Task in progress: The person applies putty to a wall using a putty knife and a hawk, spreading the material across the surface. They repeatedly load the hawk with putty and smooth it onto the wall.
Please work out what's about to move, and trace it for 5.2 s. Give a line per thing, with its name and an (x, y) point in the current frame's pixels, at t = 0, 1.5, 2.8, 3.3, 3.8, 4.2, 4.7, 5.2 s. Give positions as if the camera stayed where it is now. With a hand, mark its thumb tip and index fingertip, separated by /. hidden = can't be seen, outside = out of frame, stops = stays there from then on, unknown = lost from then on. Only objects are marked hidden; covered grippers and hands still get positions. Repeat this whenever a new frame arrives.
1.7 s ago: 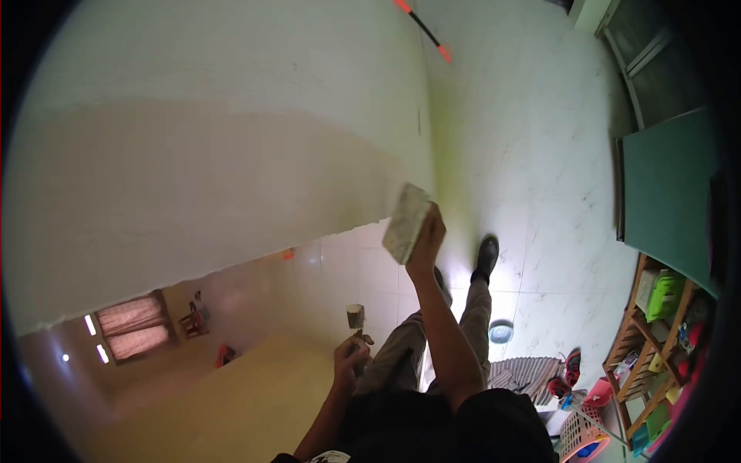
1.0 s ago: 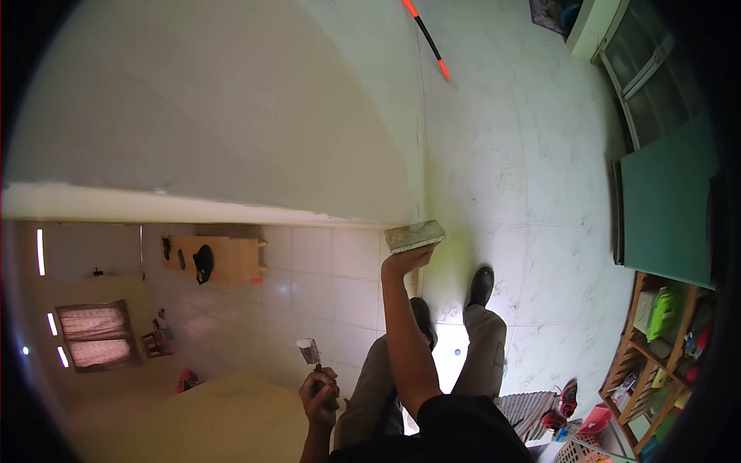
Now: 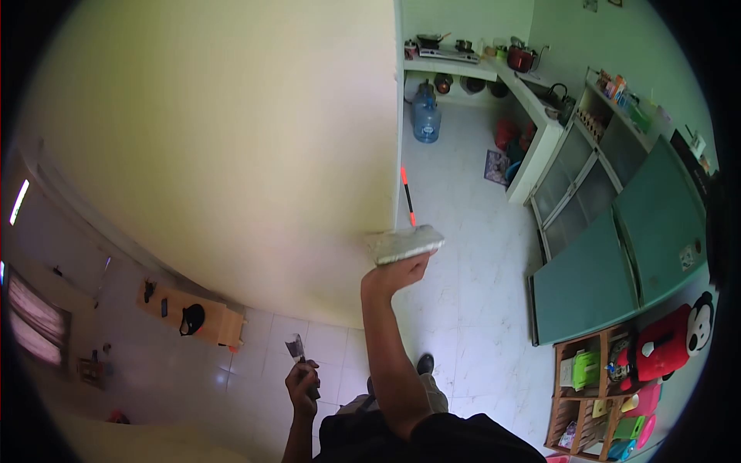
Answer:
rectangular plastering trowel: (408, 244) (261, 157) outside (312, 184) (248, 38) (320, 225) (340, 9) (359, 181)
putty knife: (298, 353) (308, 359) (306, 373) stops
left hand: (312, 375)/(311, 373) (329, 379)/(329, 372) (335, 387)/(332, 382) stops
right hand: (433, 251)/(423, 234) (260, 156)/(253, 127) outside (321, 199)/(313, 187) (245, 34)/(245, 18) (324, 230)/(323, 216) (360, 13)/outside (369, 183)/(357, 172)

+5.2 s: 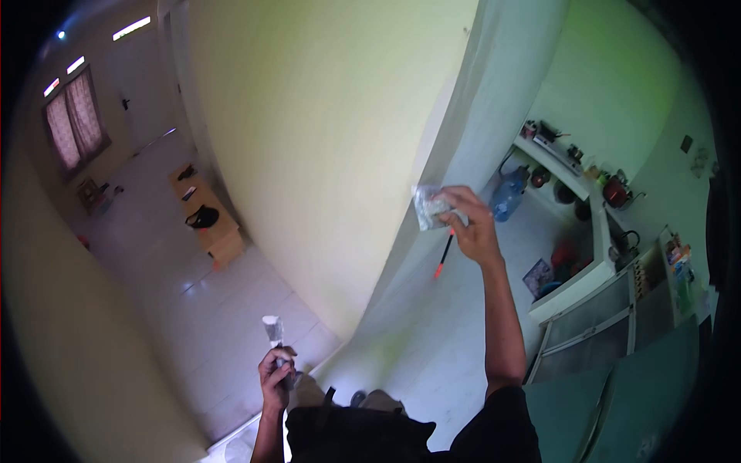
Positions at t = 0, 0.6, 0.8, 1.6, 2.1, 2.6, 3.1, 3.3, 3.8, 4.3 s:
rectangular plastering trowel: (438, 206) (463, 176) (420, 194) (442, 113) (398, 244) (357, 328) (370, 326) (371, 323) (407, 309) (580, 293)
putty knife: (274, 337) (278, 339) (275, 337) (274, 341) (277, 336) (276, 338) (259, 336) (257, 334) (261, 322) (258, 326)
left hand: (287, 366)/(290, 359) (289, 371)/(290, 363) (286, 369)/(287, 361) (285, 372)/(288, 364) (281, 367)/(284, 360) (277, 363)/(280, 358) (256, 360)/(257, 355) (253, 355)/(255, 352) (255, 352)/(260, 345) (252, 357)/(259, 349)
right hand: (445, 214)/(441, 197) (471, 193)/(477, 167) (427, 216)/(419, 193) (451, 130)/(451, 102) (403, 258)/(403, 246) (361, 330)/(365, 323) (370, 333)/(377, 330) (372, 330)/(377, 327) (412, 318)/(415, 318) (586, 333)/(588, 302)

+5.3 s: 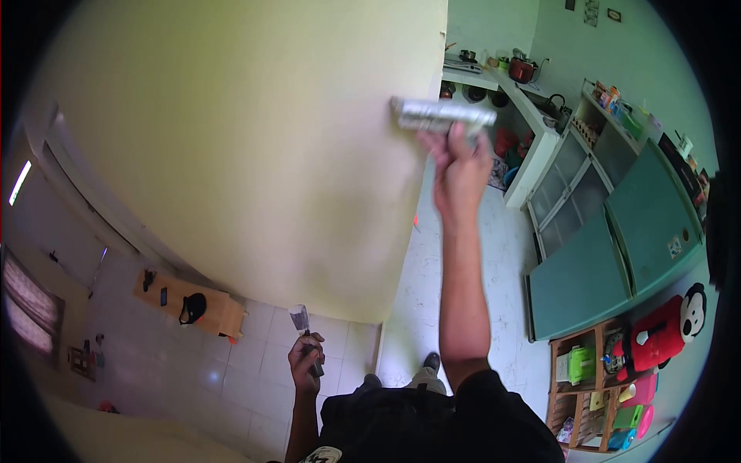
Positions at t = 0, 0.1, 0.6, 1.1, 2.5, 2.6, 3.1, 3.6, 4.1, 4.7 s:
rectangular plastering trowel: (442, 115) (472, 97) (418, 204) (413, 264) (422, 28) outside (345, 216) (292, 181) (314, 239) (345, 279)
right hand: (459, 129)/(458, 120) (489, 115)/(487, 101) (428, 204)/(428, 200) (418, 261)/(415, 258) (437, 38)/(430, 13) (411, 1)/outside (369, 223)/(346, 209) (301, 184)/(293, 172) (327, 243)/(319, 237) (348, 274)/(344, 268)

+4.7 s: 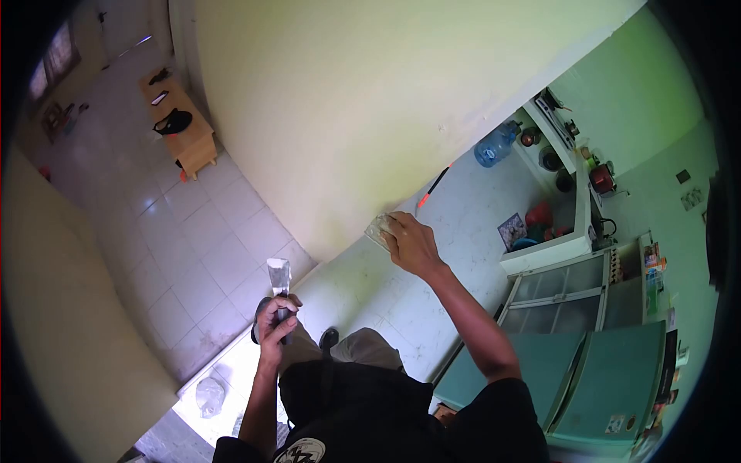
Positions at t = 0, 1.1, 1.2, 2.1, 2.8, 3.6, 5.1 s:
rectangular plastering trowel: (383, 231) (444, 230) (453, 231) (378, 297) (352, 257) (379, 276) (410, 285)
putty knife: (280, 285) (269, 291) (268, 291) (280, 280) (297, 242) (273, 238) (289, 242)
left hand: (295, 321)/(293, 309) (286, 323)/(286, 315) (283, 324)/(284, 316) (269, 304)/(265, 304) (278, 263)/(272, 258) (253, 251)/(248, 245) (262, 254)/(266, 250)
right hand: (392, 229)/(392, 217) (458, 218)/(453, 213) (465, 231)/(461, 224) (387, 305)/(386, 297) (350, 265)/(358, 264) (378, 284)/(385, 283) (424, 292)/(423, 281)

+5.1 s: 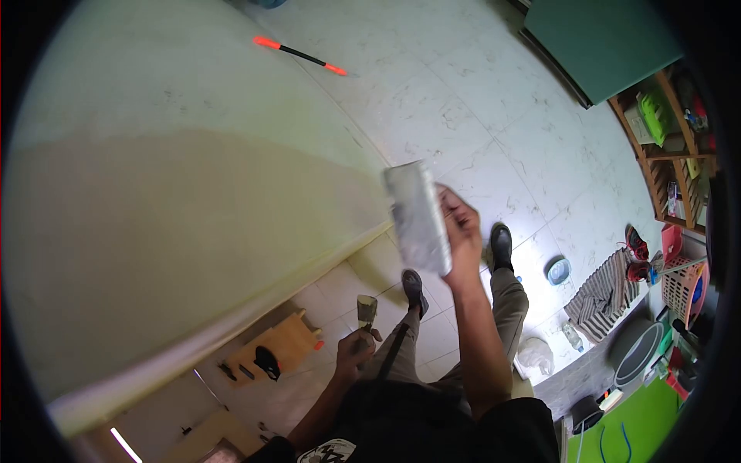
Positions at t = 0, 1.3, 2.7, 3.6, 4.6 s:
rectangular plastering trowel: (418, 218) (393, 272) (385, 205) (380, 210) (398, 284)
putty knife: (366, 317) hidden (365, 320) (362, 324) (355, 327)
right hand: (431, 198)/(417, 190) (418, 267)/(417, 240) (410, 155)/(378, 151) (390, 194)/(382, 190) (411, 276)/(400, 243)

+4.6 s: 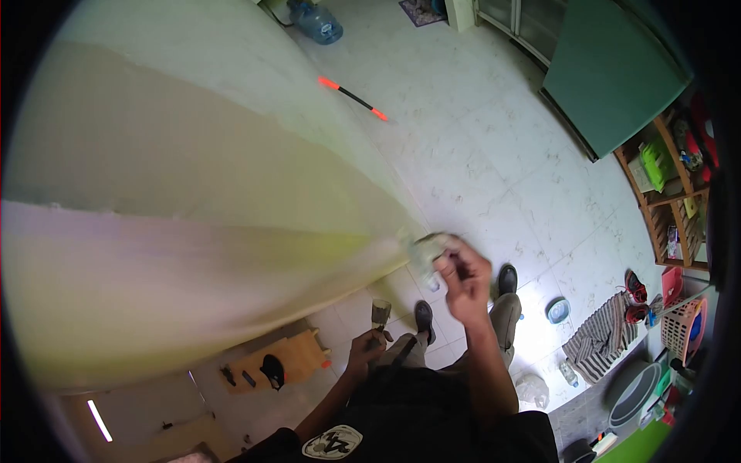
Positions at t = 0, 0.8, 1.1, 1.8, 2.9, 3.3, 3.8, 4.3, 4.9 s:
rectangular plastering trowel: (426, 259) (390, 163) (526, 198) (372, 118) hidden (430, 68) (470, 38) (492, 109) (382, 215)
putty knife: (380, 319) (401, 314) (460, 318) (409, 265) (527, 377) (568, 301) (585, 245) (601, 273) (496, 292)
left hand: (385, 348)/(383, 344) (415, 341)/(413, 339) (480, 343)/(475, 342) (454, 274)/(454, 279) (575, 334)/(574, 334) (587, 273)/(591, 277) (615, 224)/(594, 248) (623, 252)/(608, 288) (510, 283)/(502, 301)
right hand: (434, 254)/(429, 236) (413, 102)/(408, 124) (536, 190)/(520, 189) (382, 107)/(368, 104) unknown

